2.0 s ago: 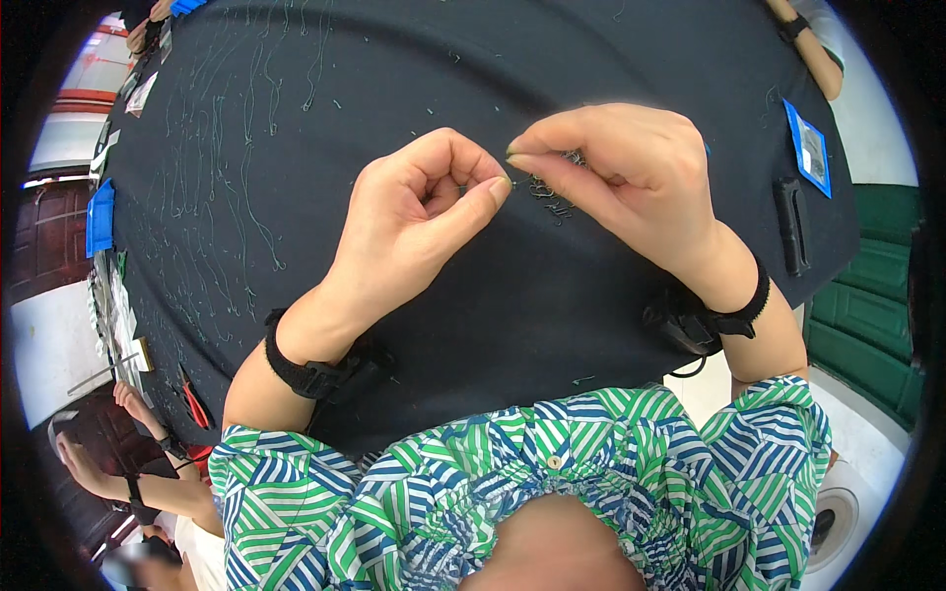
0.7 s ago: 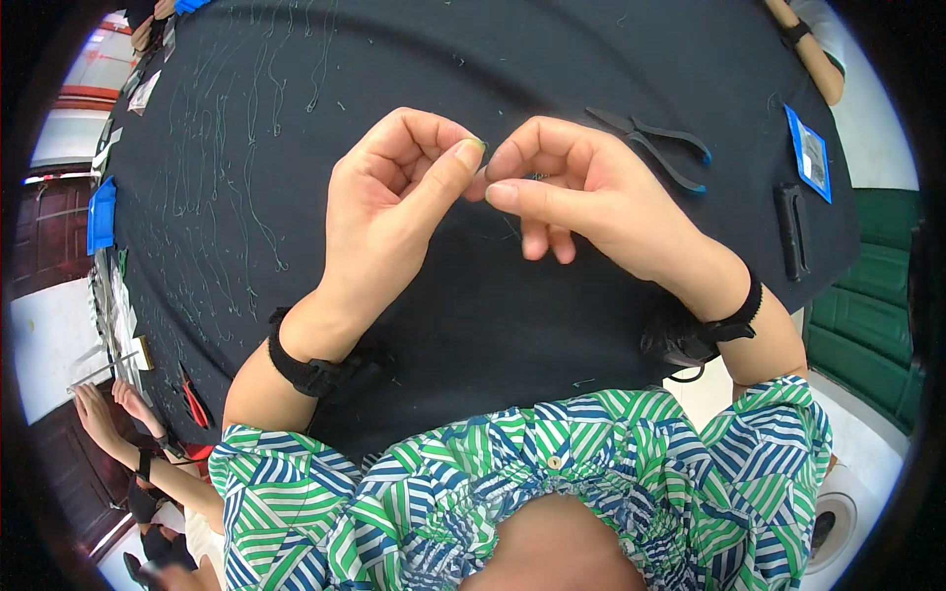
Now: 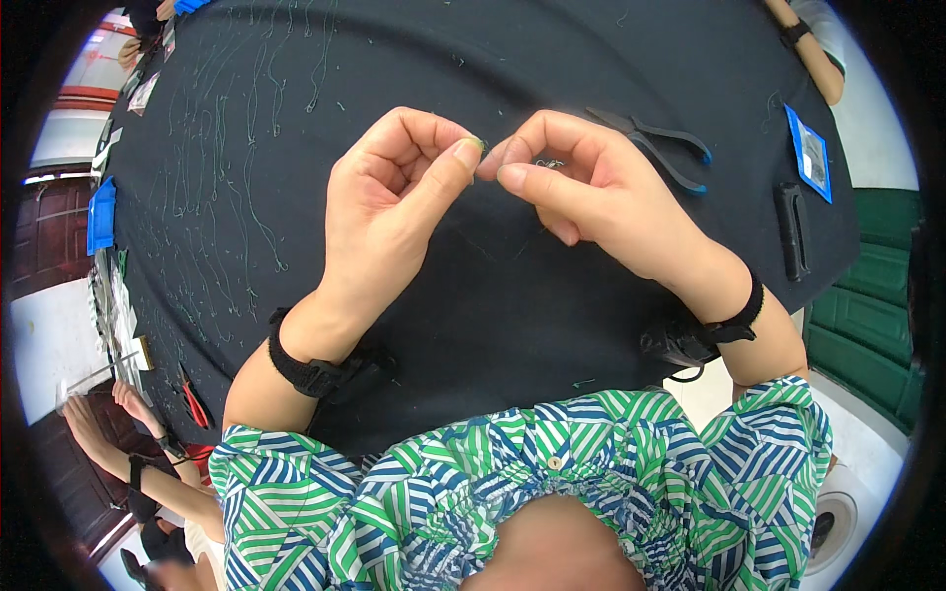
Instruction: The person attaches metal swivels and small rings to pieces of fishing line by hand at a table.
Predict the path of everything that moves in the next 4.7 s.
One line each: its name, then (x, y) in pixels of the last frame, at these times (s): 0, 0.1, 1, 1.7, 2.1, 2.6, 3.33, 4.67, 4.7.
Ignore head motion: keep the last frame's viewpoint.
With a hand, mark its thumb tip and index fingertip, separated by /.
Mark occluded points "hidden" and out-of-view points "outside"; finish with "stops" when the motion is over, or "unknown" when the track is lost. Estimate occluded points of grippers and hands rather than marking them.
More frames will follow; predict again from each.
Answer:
green fishing line: (494, 192) (495, 166) (500, 204) (512, 192) (497, 179) (497, 186) (487, 183) (525, 189) (523, 186)
small metal swivel: (483, 145) (486, 145) hidden (511, 173) (496, 155) (495, 154) (489, 154) (522, 181) (519, 178)
left hand: (472, 150)/(474, 146) (471, 150)/(470, 149) (490, 167)/(484, 167) (498, 179)/(489, 177) (478, 163)/(473, 162) (480, 162)/(472, 158) (469, 155)/(466, 153) (495, 193)/(491, 188) (495, 191)/(490, 186)
right hand: (511, 178)/(506, 176) (511, 184)/(502, 191) (528, 183)/(535, 160) (514, 168)/(519, 176) (523, 202)/(534, 196) (534, 179)/(543, 170) (515, 218)/(522, 207) (521, 168)/(526, 165) (520, 169)/(526, 167)

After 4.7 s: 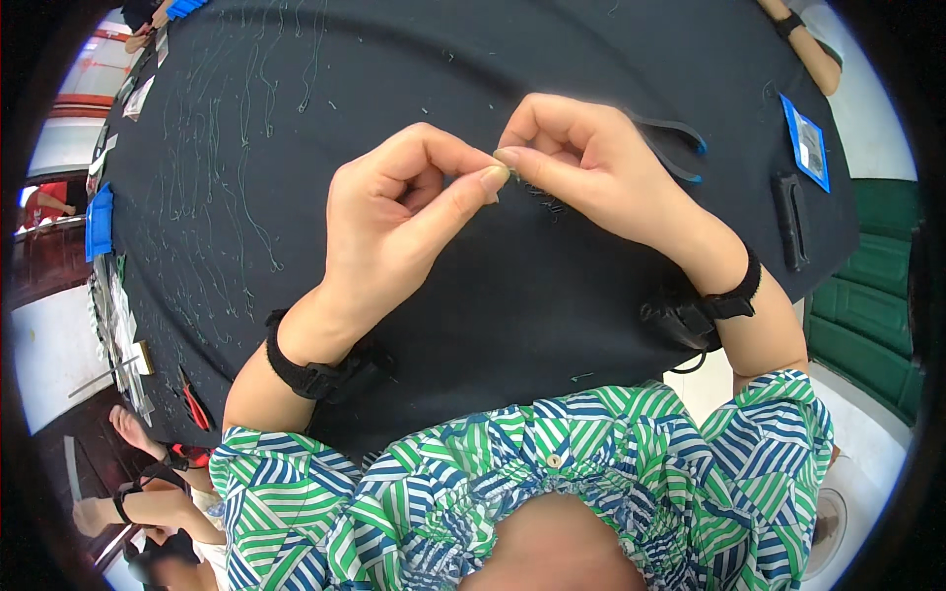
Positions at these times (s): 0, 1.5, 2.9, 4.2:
green fishing line: (516, 179) (507, 203) (485, 193) (489, 223)
small metal swivel: (511, 171) hidden (497, 152) (494, 149)
left hand: (487, 184)/(483, 180) (498, 195)/(490, 187) (474, 167)/(474, 159) (474, 165)/(471, 157)
right hand: (512, 162)/(519, 160) (518, 179)/(524, 166) (510, 225)/(525, 211) (505, 194)/(512, 197)

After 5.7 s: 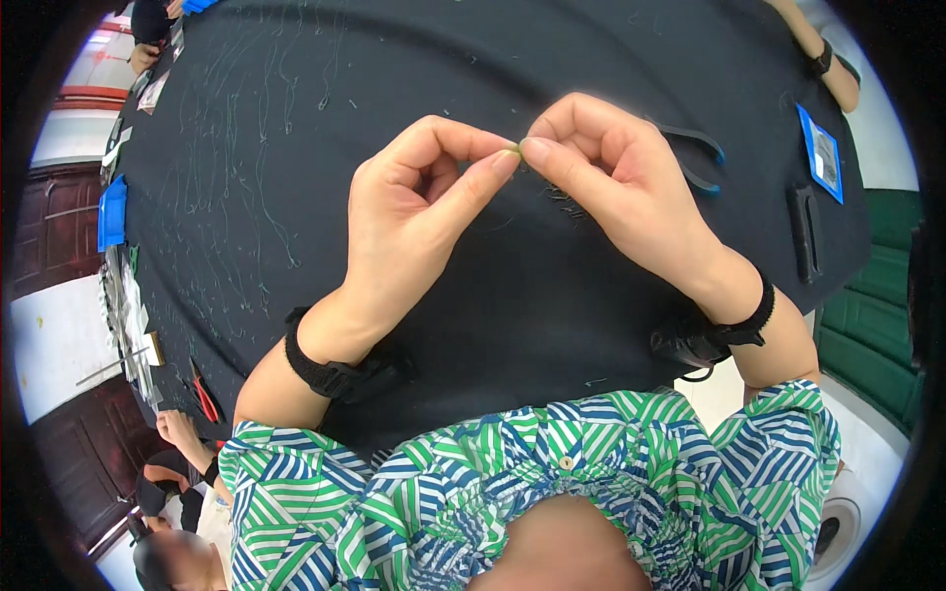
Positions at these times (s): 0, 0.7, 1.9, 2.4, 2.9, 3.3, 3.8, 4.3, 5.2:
green fishing line: (507, 222) (504, 225) (507, 222) (507, 221) (510, 148) (514, 203) (535, 160) (519, 205) (557, 139)
small metal swivel: (520, 151) (516, 157) (514, 156) (508, 150) (506, 148) (515, 158) (530, 179) (517, 161) (480, 128)
left hand: (495, 168)/(496, 155) (499, 169)/(493, 160) (494, 168)/(490, 165) (498, 160)/(488, 161) (494, 159)/(492, 153) (501, 168)/(501, 164) (512, 188)/(507, 184) (495, 166)/(498, 167) (466, 140)/(474, 142)

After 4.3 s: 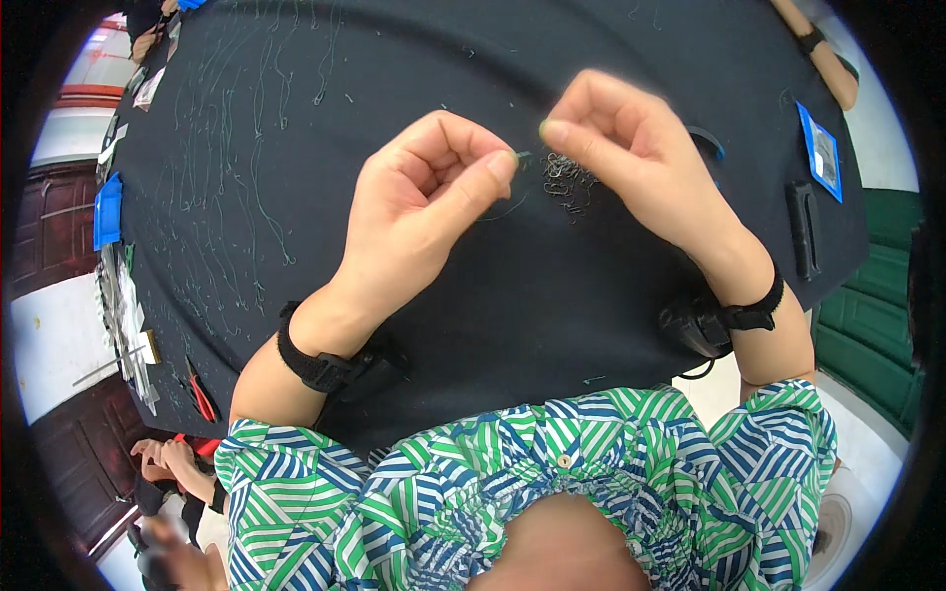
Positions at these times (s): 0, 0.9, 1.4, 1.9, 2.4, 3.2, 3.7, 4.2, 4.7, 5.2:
green fishing line: (522, 199) (561, 133) (530, 175) (519, 179) (527, 180) (522, 179) (514, 190) (528, 174) (525, 173) (515, 195)
small metal swivel: (520, 155) (483, 122) (503, 139) (520, 160) (530, 155) (531, 163) (530, 170) (531, 164) (525, 167) (526, 157)
left hand: (499, 160)/(501, 160) (469, 133)/(476, 136) (491, 147)/(494, 150) (507, 164)/(507, 168) (506, 165)/(505, 165) (506, 171)/(503, 173) (502, 156)/(509, 166) (513, 179)/(514, 164) (512, 172)/(509, 173) (510, 164)/(508, 163)
right hand: (551, 134)/(556, 142) (618, 59)/(601, 72) (681, 31)/(663, 16) (541, 176)/(543, 165) (553, 162)/(557, 152) (554, 169)/(558, 158) (557, 173)/(560, 168) (561, 164)/(564, 161) (557, 169)/(560, 163) (524, 211)/(494, 128)

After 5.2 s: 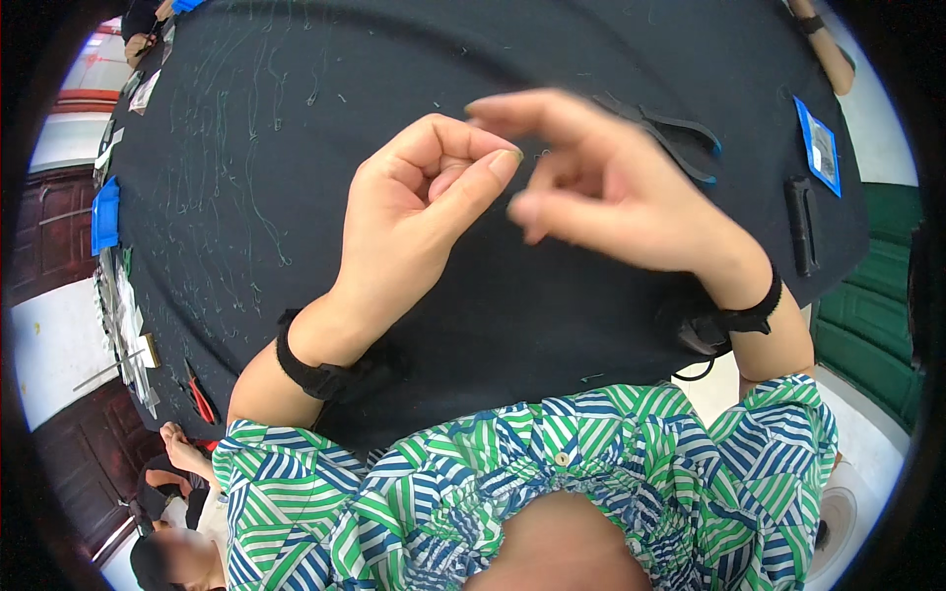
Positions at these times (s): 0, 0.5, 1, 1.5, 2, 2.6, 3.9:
green fishing line: (511, 192) (548, 111) (562, 119) (599, 121) (592, 104) (551, 218) (530, 132)
small metal swivel: (522, 154) (488, 133) (501, 142) (507, 134) (482, 124) (521, 151) (568, 211)
left hand: (506, 161)/(505, 160) (473, 138)/(477, 140) (483, 145)/(487, 147) (480, 138)/(488, 132) (459, 130)/(471, 129) (501, 156)/(504, 157) (550, 217)/(548, 218)
right hand: (520, 208)/(489, 124) (638, 64)/(618, 77) (713, 12)/(702, 36) (498, 280)/(457, 206) outside/(734, 48) (584, 97)/(608, 151) (535, 115)/(552, 87)

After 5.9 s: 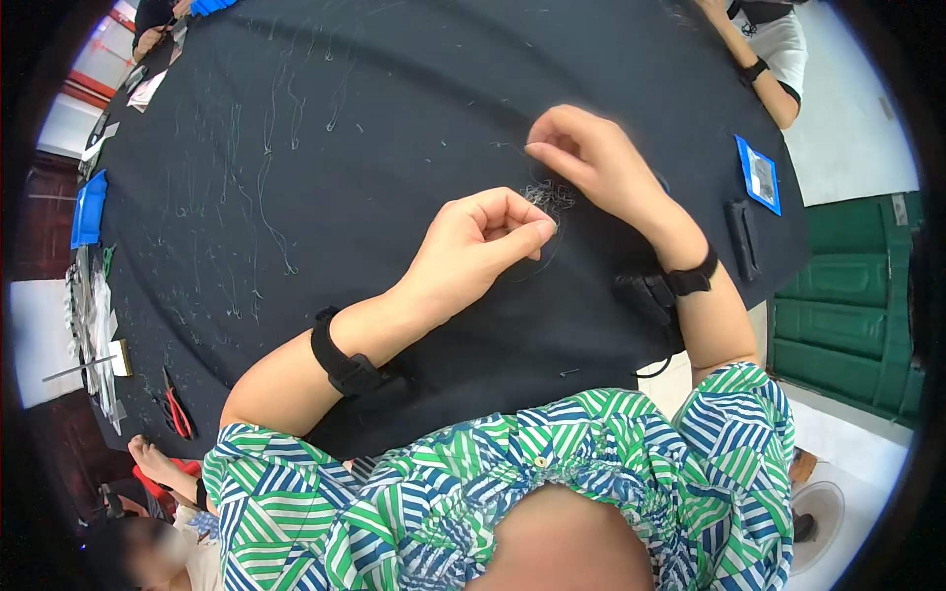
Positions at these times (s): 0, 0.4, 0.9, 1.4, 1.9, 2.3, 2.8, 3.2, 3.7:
green fishing line: (550, 199) (550, 180) (549, 189) (571, 226) (571, 240) (545, 243) (560, 219) (549, 217) (543, 202)
small metal swivel: (557, 228) (570, 241) (570, 255) (563, 235) (543, 253) (535, 250) (561, 230) (545, 218) (544, 211)
left hand: (546, 230)/(545, 234) (555, 246)/(553, 245) (554, 258)/(548, 258) (547, 239)/(547, 240) (529, 256)/(528, 255) (522, 252)/(524, 250) (548, 232)/(549, 230) (533, 218)/(536, 218) (533, 211)/(536, 213)
right hand: (532, 149)/(537, 142) (557, 171)/(564, 158) (567, 168)/(571, 163) (568, 189)/(576, 177) (656, 87)/(627, 89) (585, 166)/(581, 165) (572, 203)/(570, 194) (570, 203)/(561, 179) (567, 193)/(565, 186)

